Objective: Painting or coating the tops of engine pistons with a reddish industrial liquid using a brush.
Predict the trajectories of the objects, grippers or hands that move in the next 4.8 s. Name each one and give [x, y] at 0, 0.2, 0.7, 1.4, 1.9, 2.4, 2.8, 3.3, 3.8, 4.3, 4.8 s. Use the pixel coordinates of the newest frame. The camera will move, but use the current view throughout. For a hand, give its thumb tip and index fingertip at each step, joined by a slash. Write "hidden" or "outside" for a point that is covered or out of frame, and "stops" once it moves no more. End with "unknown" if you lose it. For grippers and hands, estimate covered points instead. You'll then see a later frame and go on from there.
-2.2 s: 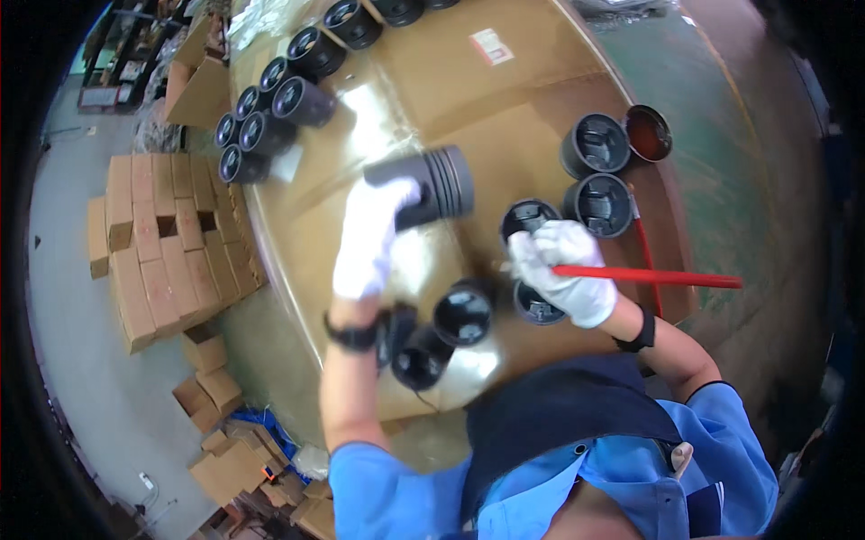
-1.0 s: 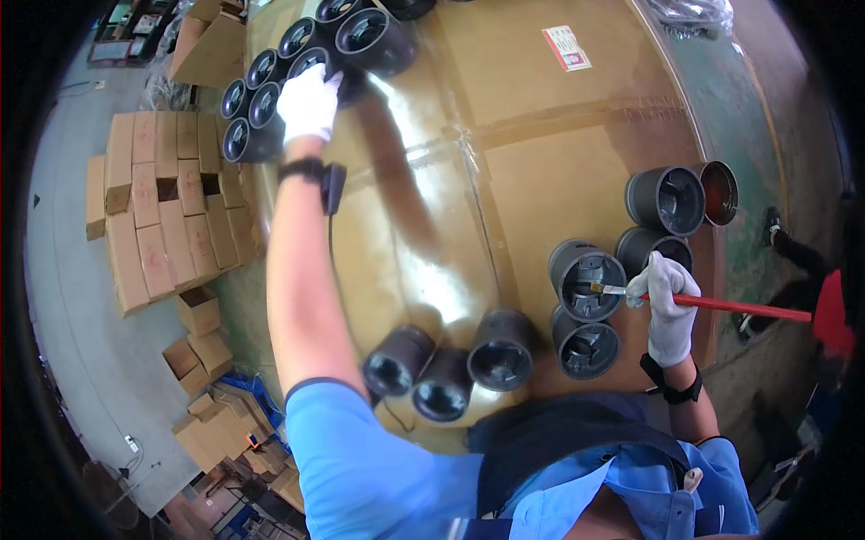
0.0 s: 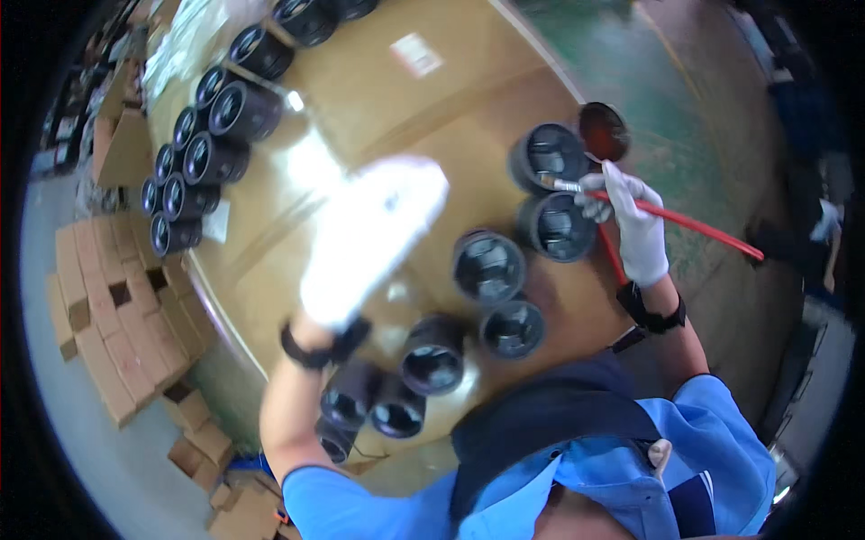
red-handled paintbrush: [651, 211] [692, 176] [677, 180] [646, 215] [645, 246] [648, 223] [652, 224] [673, 281] [695, 348] [711, 200] [675, 150]
dark grey engine piston: [488, 266] [483, 261] [455, 241] [447, 241] [452, 261] [313, 91] [283, 71] stops
dark grey engine piston: [512, 328] [512, 328] [512, 328] [512, 328] [512, 328] [512, 328] [512, 328] [512, 328] [512, 328] [500, 316] [454, 259]
left hand: [425, 191]/[420, 171] [522, 285]/[498, 292] [482, 261]/[458, 241] [425, 276]/[431, 247] [448, 275]/[447, 259] [330, 85]/[321, 89] [307, 74]/[290, 65] [526, 382]/[518, 366] [593, 403]/[581, 398] [497, 326]/[497, 326] [445, 304]/[434, 288]
right hand: [610, 167]/[593, 185] [649, 138]/[630, 148] [638, 133]/[617, 144] [571, 173]/[551, 206] [523, 235]/[521, 240] [567, 194]/[569, 231] [572, 199]/[570, 233] [602, 264]/[590, 299] [641, 325]/[626, 344] [670, 168]/[649, 182] [632, 119]/[613, 132]

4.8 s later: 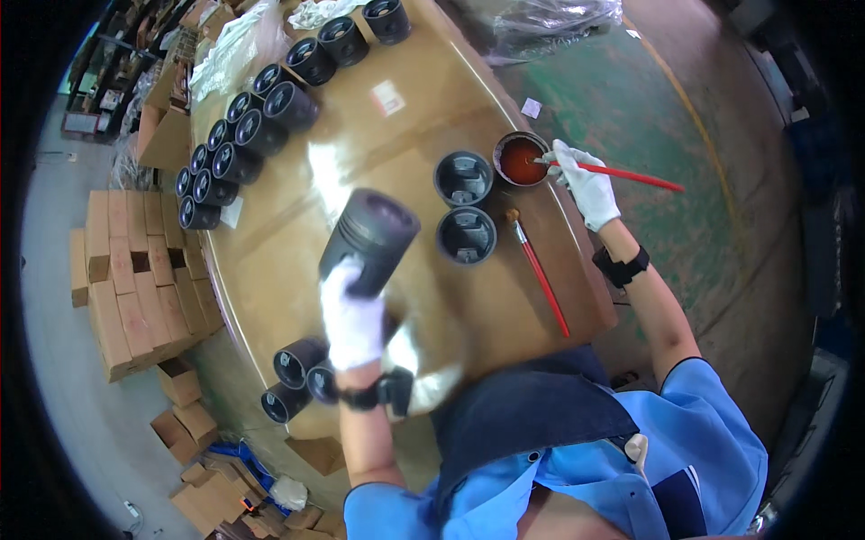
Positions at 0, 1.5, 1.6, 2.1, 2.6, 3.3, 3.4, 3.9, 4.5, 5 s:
red-handled paintbrush: [608, 171] [561, 264] [580, 239] [597, 227] [612, 180] [571, 212] [557, 214] [534, 144] [572, 246] [596, 221]
dark grey engine piston: [369, 243] [387, 170] [370, 134] [324, 78] stops
dark grey engine piston: [466, 235] [466, 235] [466, 235] [466, 235] [469, 239] [422, 236] [422, 239] [427, 255] [375, 111] [376, 50]
left hand: [366, 280]/[356, 264] [379, 170]/[384, 159] [371, 137]/[371, 138] [337, 78]/[324, 74] [471, 256]/[462, 256] [399, 243]/[410, 230] [400, 244]/[413, 235] [415, 273]/[418, 258] [384, 113]/[382, 112] [387, 54]/[375, 42]
right hand: [558, 144]/[547, 159] [459, 237]/[479, 257] [489, 214]/[504, 232] [540, 212]/[540, 234] [562, 153]/[551, 169] [518, 177]/[502, 208] [490, 185]/[482, 213] [481, 151]/[474, 184] [488, 234]/[487, 237] [532, 204]/[534, 220]

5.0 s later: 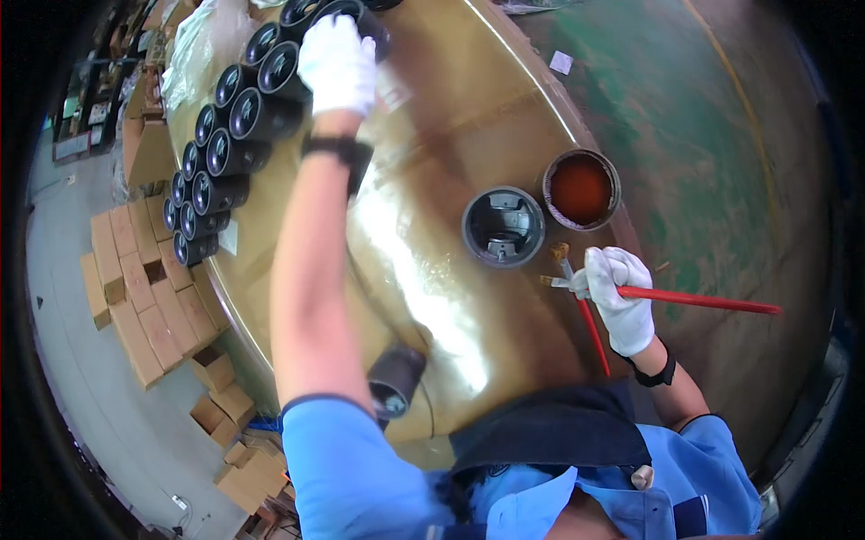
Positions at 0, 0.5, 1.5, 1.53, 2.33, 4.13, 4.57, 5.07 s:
red-handled paintbrush: [661, 294] [686, 234] [687, 220] [686, 212] [671, 304] [569, 390] [495, 395] [466, 485]
dark grey engine piston: [503, 227] [500, 211] [484, 254] [485, 263] [429, 41] [398, 16] stops
dark grey engine piston: hidden hidden hidden hidden hidden [390, 374] [370, 398] [352, 410]
left hand: [369, 32]/[349, 18] [516, 240]/[503, 236] [448, 276]/[463, 251] [449, 283]/[464, 255] [452, 38]/[446, 42] [382, 387]/[384, 369] [357, 405]/[363, 393] [351, 413]/[352, 402]
right hand: [585, 260]/[585, 279] [633, 188]/[613, 202] [614, 179]/[587, 215] [612, 174]/[588, 213] [587, 245]/[604, 268] [510, 344]/[497, 346] [417, 362]/[424, 375] [385, 425]/[390, 438]

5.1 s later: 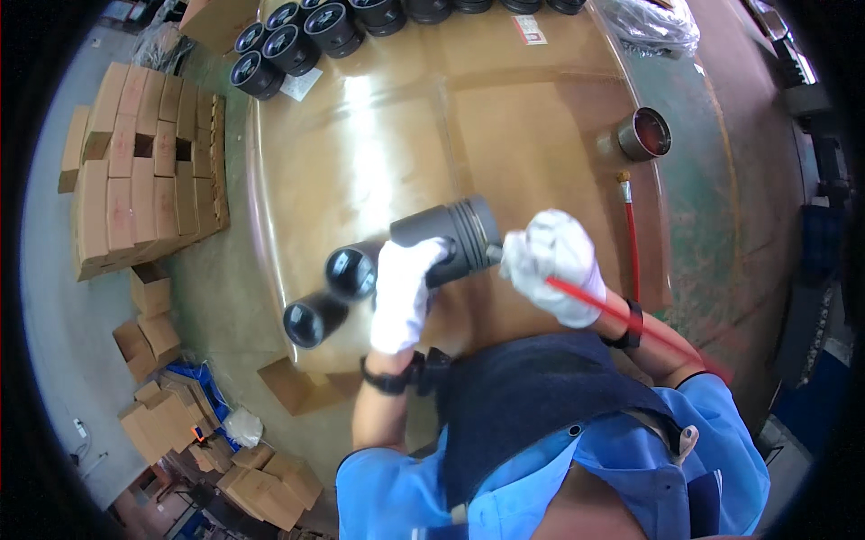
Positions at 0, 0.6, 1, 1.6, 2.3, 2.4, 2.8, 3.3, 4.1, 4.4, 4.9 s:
red-handled paintbrush: [608, 310] [596, 217] [583, 209] [697, 197] [693, 201] [679, 215] [661, 166] [598, 293] [606, 206] [652, 191] [700, 190]
dark grey engine piston: [446, 240] [261, 109] [258, 101] stops
dark grey engine piston: [354, 269] [354, 269] [354, 269] [354, 265] [518, 198] [525, 195] [533, 192] [484, 204] [289, 77] [304, 67] [304, 67]
left hand: [434, 250]/[437, 240] [279, 104]/[276, 107] [284, 118]/[272, 126] [377, 257]/[352, 282] [505, 229]/[494, 211] [502, 210]/[503, 194] [490, 212]/[501, 189] [457, 222]/[463, 217] [294, 90]/[282, 71] [373, 194]/[355, 217] [433, 307]/[407, 304]
right hand: [509, 244]/[519, 254] [522, 199]/[537, 221] [515, 188]/[521, 217] [669, 152]/[646, 161] [660, 155]/[637, 173] [640, 165]/[616, 190] [611, 134]/[593, 166] [521, 250]/[536, 261] [542, 188]/[543, 217] [603, 155]/[592, 176] [676, 150]/[659, 152]

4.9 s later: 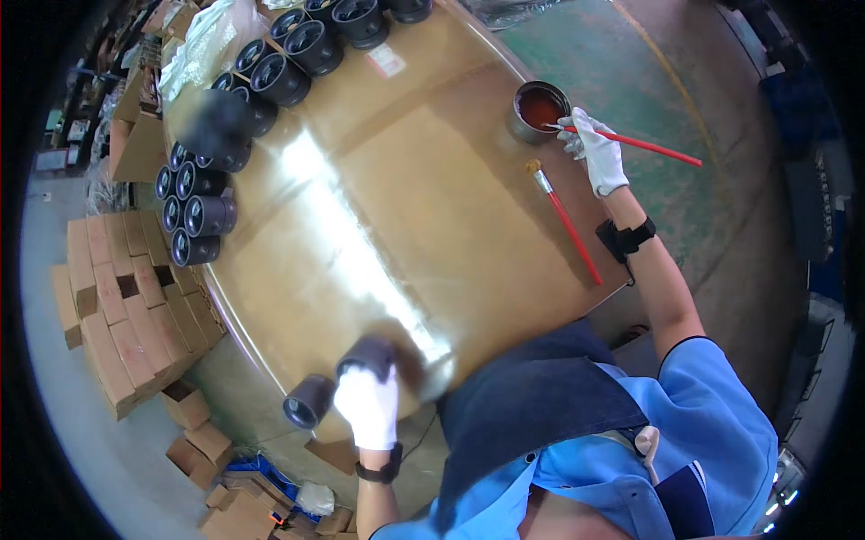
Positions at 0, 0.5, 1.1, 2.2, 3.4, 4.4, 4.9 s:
red-handled paintbrush: [622, 139] [572, 182] [505, 170] [511, 199] [536, 203] [531, 245] [526, 220]
dark grey engine piston: [366, 364] [372, 290] [400, 276] [218, 192] stops
dark grey engine piston: [308, 401] [308, 401] [308, 401] [308, 401] [372, 267] [381, 280] [260, 165]
left hand: [396, 368]/[373, 373] [380, 317]/[376, 303] [380, 307]/[384, 284] [235, 191]/[222, 186] [365, 289]/[367, 270] [389, 289]/[389, 281] [277, 152]/[272, 155]
right hand: [577, 109]/[562, 120] [507, 157]/[498, 186] [433, 175]/[437, 215] [445, 215]/[463, 242] [465, 184]/[456, 208] [426, 251]/[419, 243] [449, 214]/[462, 227]

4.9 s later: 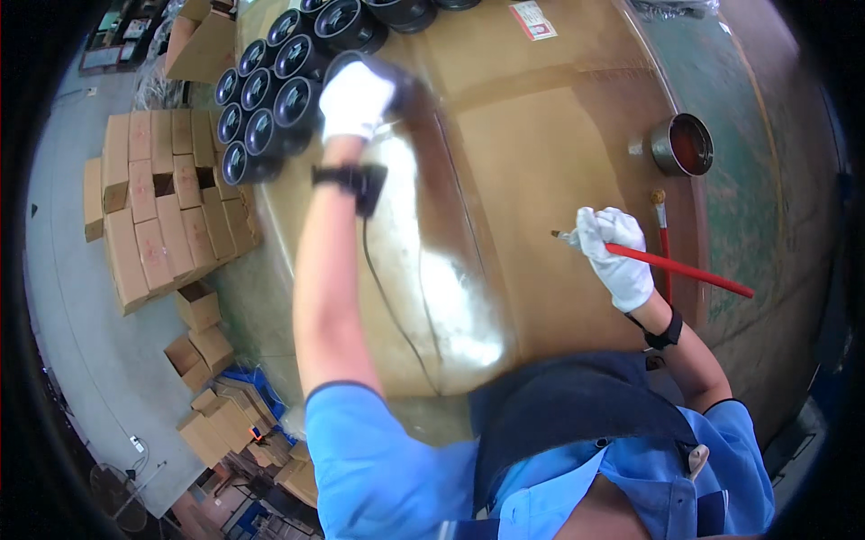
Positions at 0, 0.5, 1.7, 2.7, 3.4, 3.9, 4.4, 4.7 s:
red-handled paintbrush: [653, 259] [640, 301] hidden hidden hidden hidden hidden hidden
dark grey engine piston: [369, 85] [361, 65] hidden hidden hidden hidden hidden hidden
bunch of dark grey pistons: hidden hidden [531, 523] [511, 495] [509, 500] [548, 501] outside outside
pair of dark grey pistons: hidden hidden [508, 523] [496, 479] [495, 463] [503, 481] outside outside
left hand: [392, 77]/[383, 77] [406, 220]/[394, 206] [601, 456]/[606, 450] [518, 463]/[512, 466] [518, 461]/[515, 460] [562, 468]/[557, 470] [587, 511]/[578, 514] [571, 514]/[563, 514]
right hand: [581, 219]/[589, 238] [628, 254]/[624, 247] [543, 482]/[544, 476] [498, 468]/[499, 467] [497, 458]/[492, 457] [497, 461]/[503, 461] [523, 490]/[522, 493] [521, 472]/[503, 470]

